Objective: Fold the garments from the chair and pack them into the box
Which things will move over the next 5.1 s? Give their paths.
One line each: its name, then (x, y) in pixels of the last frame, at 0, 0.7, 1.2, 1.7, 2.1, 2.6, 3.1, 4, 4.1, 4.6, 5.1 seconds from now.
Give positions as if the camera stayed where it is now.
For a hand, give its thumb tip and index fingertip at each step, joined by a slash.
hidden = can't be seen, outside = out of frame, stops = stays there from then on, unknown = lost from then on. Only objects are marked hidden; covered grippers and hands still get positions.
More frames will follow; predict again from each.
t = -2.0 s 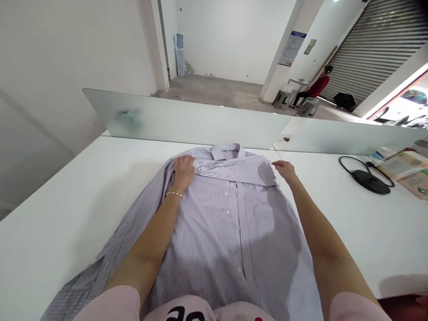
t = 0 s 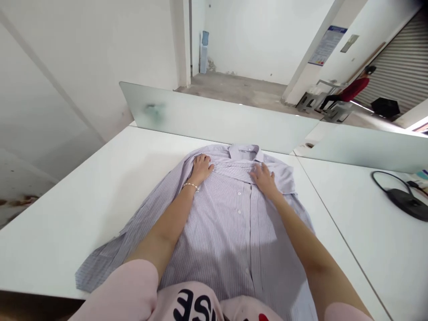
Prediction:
lavender striped shirt: (239, 218) (232, 220) (230, 219) (233, 219) (232, 218) (230, 229) (231, 227) (235, 221) stops
left hand: (213, 164)/(211, 162) (160, 167)/(159, 172) (148, 152)/(147, 155) (130, 180)/(125, 177) (98, 175)/(97, 172) (171, 188)/(173, 177) (214, 218)/(209, 209) (179, 160)/(188, 160) (179, 160)/(188, 159) (179, 144)/(186, 147) (200, 146)/(198, 149)
right hand: (252, 173)/(254, 165) (241, 178)/(241, 171) (213, 173)/(213, 166) (215, 177)/(213, 170) (214, 177)/(212, 170) (198, 205)/(192, 204) (221, 246)/(221, 231) (237, 272)/(212, 255) (238, 270)/(212, 254) (290, 194)/(282, 193) (299, 165)/(302, 168)

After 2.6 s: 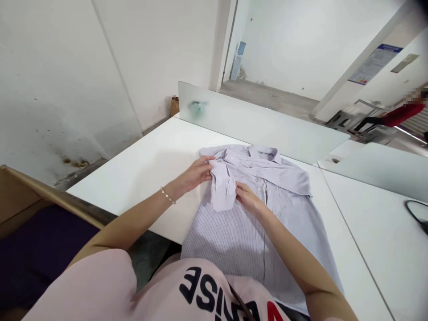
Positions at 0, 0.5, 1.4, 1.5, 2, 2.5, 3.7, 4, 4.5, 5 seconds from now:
left hand: (215, 166)/(215, 159) (242, 197)/(238, 191) (212, 152)/(219, 153) (212, 151)/(219, 153) (215, 138)/(220, 141) (231, 143)/(229, 145) (224, 156)/(230, 154) (214, 159)/(222, 159) (217, 167)/(223, 168) (217, 164)/(224, 168)
right hand: (229, 185)/(222, 186) (245, 220)/(244, 211) (253, 248)/(233, 228) (253, 246)/(234, 227) (312, 188)/(304, 189) (322, 173)/(325, 177) (291, 171)/(287, 169) (315, 168)/(308, 166) (296, 178)/(293, 175) (291, 175)/(290, 175)

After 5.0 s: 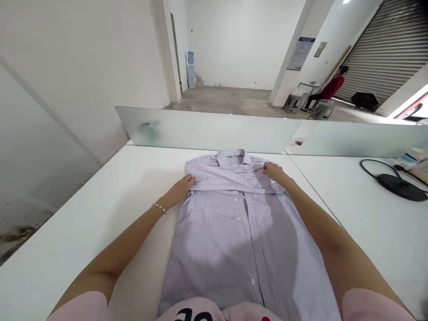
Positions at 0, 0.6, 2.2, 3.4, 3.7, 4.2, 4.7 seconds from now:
lavender striped shirt: (236, 221) (237, 221) (237, 220) (251, 244) (246, 252) (254, 260) (247, 260)
right hand: (263, 170)/(263, 170) (278, 164)/(279, 168) (267, 167)/(276, 163) (325, 230)/(327, 225) (326, 271)/(321, 262) (345, 256)/(352, 257) (346, 267)/(336, 263)

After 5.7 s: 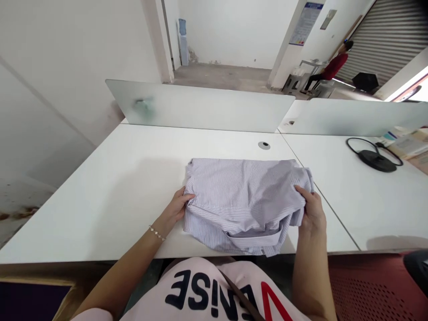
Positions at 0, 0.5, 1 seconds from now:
lavender striped shirt: (244, 201) (214, 200) (210, 195)
left hand: (198, 195)/(197, 185) (186, 180)/(195, 187) (195, 194)/(196, 181)
right hand: (292, 186)/(293, 184) (183, 224)/(179, 201) (204, 246)/(191, 242)

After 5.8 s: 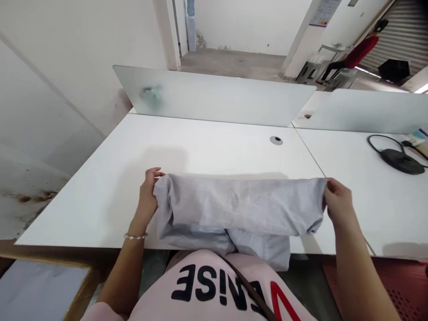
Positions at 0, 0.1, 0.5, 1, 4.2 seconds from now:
light grey shirt: (237, 214) (235, 214) (232, 215) (238, 192) (242, 36)
left hand: (164, 182)/(160, 168) (168, 193)/(165, 173) (171, 218)/(185, 212) (178, 154)/(176, 147) unknown
right hand: (320, 187)/(317, 185) (311, 197)/(311, 185) (283, 232)/(275, 222) (286, 189)/(285, 181) unknown

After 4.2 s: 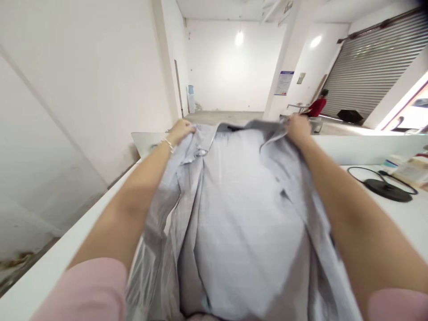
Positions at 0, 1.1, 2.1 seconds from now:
light grey shirt: (241, 227) (234, 241) (239, 244)
left hand: (194, 129)/(192, 131) (225, 207)/(225, 198) (241, 229)/(244, 229)
right hand: (277, 126)/(280, 125) (250, 281)/(243, 259) (316, 274)/(318, 269)

